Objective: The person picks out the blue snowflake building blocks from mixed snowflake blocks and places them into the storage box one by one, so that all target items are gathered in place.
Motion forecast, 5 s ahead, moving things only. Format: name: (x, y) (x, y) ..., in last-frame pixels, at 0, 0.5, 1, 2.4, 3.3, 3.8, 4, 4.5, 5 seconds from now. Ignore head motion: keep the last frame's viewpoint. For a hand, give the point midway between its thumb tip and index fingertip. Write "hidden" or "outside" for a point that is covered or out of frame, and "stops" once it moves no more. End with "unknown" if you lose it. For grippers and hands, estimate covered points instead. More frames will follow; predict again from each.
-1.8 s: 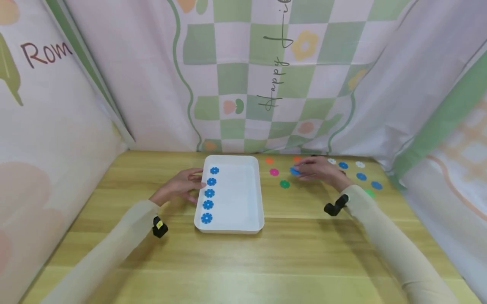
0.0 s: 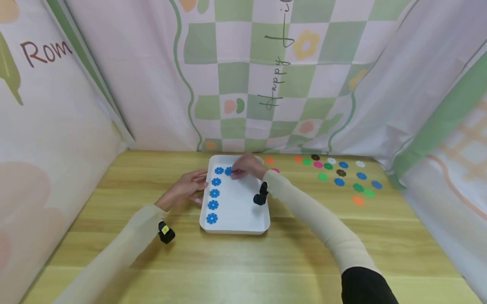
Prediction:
right hand: (241, 168) (243, 168) (243, 166) (293, 149) (339, 164) (345, 180) stops

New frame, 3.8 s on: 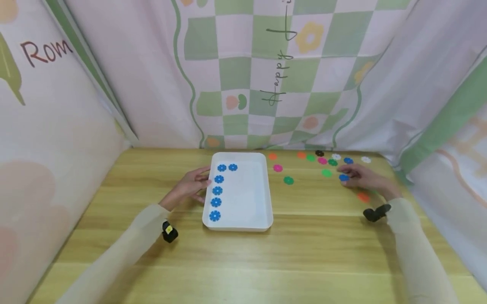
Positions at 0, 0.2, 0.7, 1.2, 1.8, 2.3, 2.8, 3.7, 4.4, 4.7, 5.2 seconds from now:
blue snowflake block: (344, 178) (344, 178) (343, 177) (342, 177) (333, 176) (293, 170) (251, 164) (232, 179) stops
right hand: (350, 177) (349, 177) (352, 178) (350, 179) (342, 173) (305, 167) (264, 162) (245, 176) (248, 170) (251, 164) (267, 153)

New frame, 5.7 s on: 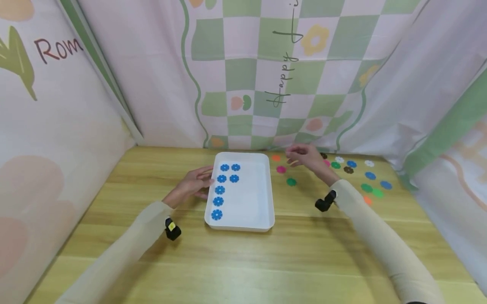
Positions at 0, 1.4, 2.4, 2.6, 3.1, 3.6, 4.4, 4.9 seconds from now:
right hand: (297, 152) (362, 151) (359, 164) (361, 164) (356, 166) (358, 167) (359, 168) (353, 164)

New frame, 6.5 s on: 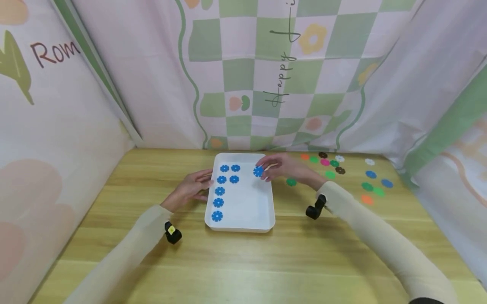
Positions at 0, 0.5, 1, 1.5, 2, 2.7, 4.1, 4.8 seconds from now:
blue snowflake block: (259, 171) (239, 187) (235, 191) stops
right hand: (270, 171) (251, 185) (246, 189) (247, 187) (252, 173) (280, 162) (363, 156) (379, 169)

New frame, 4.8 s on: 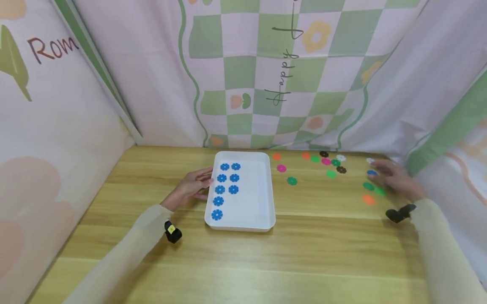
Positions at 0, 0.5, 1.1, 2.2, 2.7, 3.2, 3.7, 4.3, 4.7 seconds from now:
blue snowflake block: (372, 173) (372, 173) (368, 171) (340, 163) (304, 160) (264, 173) (239, 194) (233, 201) (232, 201)
right hand: (381, 169) (380, 172) (379, 173) (355, 162) (318, 160) (278, 170) (251, 190) (245, 199) (244, 197)

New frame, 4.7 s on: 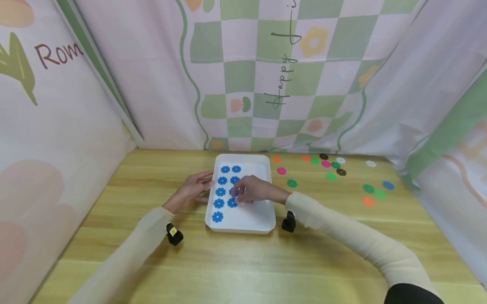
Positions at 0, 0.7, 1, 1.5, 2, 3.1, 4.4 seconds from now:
right hand: (244, 199) (249, 193) (262, 183) (296, 162) (339, 156) (395, 179) (395, 182)

